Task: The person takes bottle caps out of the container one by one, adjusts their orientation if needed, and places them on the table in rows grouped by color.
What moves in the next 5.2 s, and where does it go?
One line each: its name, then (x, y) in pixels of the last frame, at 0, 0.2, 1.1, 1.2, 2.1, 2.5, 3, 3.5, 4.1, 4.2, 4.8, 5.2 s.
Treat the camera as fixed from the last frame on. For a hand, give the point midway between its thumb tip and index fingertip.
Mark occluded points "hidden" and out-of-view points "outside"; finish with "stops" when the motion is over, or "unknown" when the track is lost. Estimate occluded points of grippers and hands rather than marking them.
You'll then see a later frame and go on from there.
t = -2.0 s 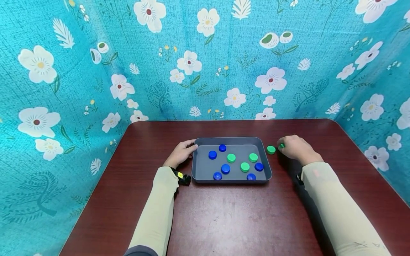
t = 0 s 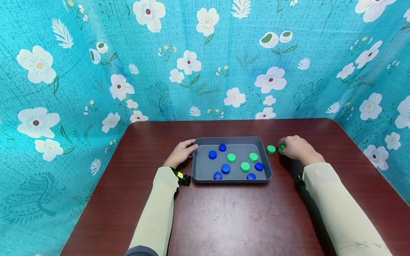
right hand: (283, 148) (284, 147) (272, 137) (268, 136) (245, 142) (241, 144) (236, 148) (233, 153) (231, 158) stops

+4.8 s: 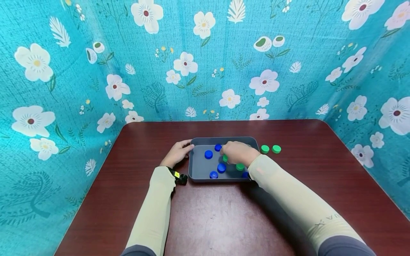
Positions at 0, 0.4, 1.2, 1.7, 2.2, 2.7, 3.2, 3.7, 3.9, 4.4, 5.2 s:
green bottle cap: (226, 158) (225, 159) (225, 157) (228, 154) (229, 152) (232, 150) (237, 148) (244, 146) (248, 144) (259, 145) (271, 145)
right hand: (228, 159) (227, 159) (226, 157) (230, 156) (232, 153) (234, 151) (239, 150) (245, 147) (249, 147) (260, 146) (271, 146)

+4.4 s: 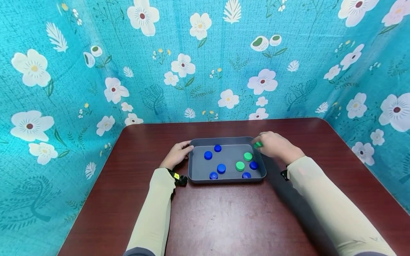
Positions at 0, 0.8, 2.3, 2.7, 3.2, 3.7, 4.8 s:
green bottle cap: (258, 144) (270, 144) (284, 143) (285, 144) (287, 145) stops
right hand: (259, 146) (271, 146) (286, 146) (288, 146) stops

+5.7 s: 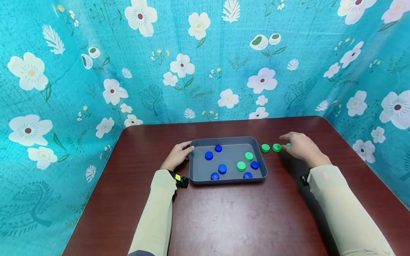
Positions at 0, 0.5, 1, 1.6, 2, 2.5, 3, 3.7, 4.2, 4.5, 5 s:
green bottle cap: (249, 156) (249, 156) (249, 156) (249, 156) (247, 156) (248, 157) (247, 157) (249, 151) (251, 147) (254, 147) (261, 148)
right hand: (285, 143) (268, 139) (254, 144) (249, 151) (247, 154) (248, 159) (248, 158) (248, 152) (251, 149) (253, 148) (260, 148)

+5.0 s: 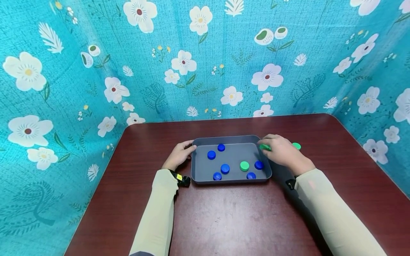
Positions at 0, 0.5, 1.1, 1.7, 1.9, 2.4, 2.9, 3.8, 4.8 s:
green bottle cap: (265, 147) (270, 149) (274, 153) (275, 155) (275, 156) stops
right hand: (264, 147) (270, 149) (273, 153) (275, 156) (274, 158) (274, 159) (275, 159) (275, 160) (275, 152)

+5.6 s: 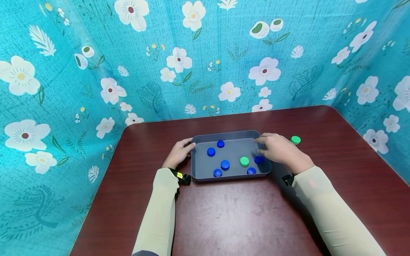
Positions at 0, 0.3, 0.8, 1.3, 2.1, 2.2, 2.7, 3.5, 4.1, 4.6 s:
green bottle cap: (244, 161) (244, 161) (244, 161) (244, 161) (243, 162) (243, 162) (242, 162) (251, 153) (266, 144) (277, 146)
right hand: (260, 147) (254, 150) (246, 155) (243, 159) (244, 164) (244, 163) (244, 163) (251, 156) (266, 145) (278, 147)

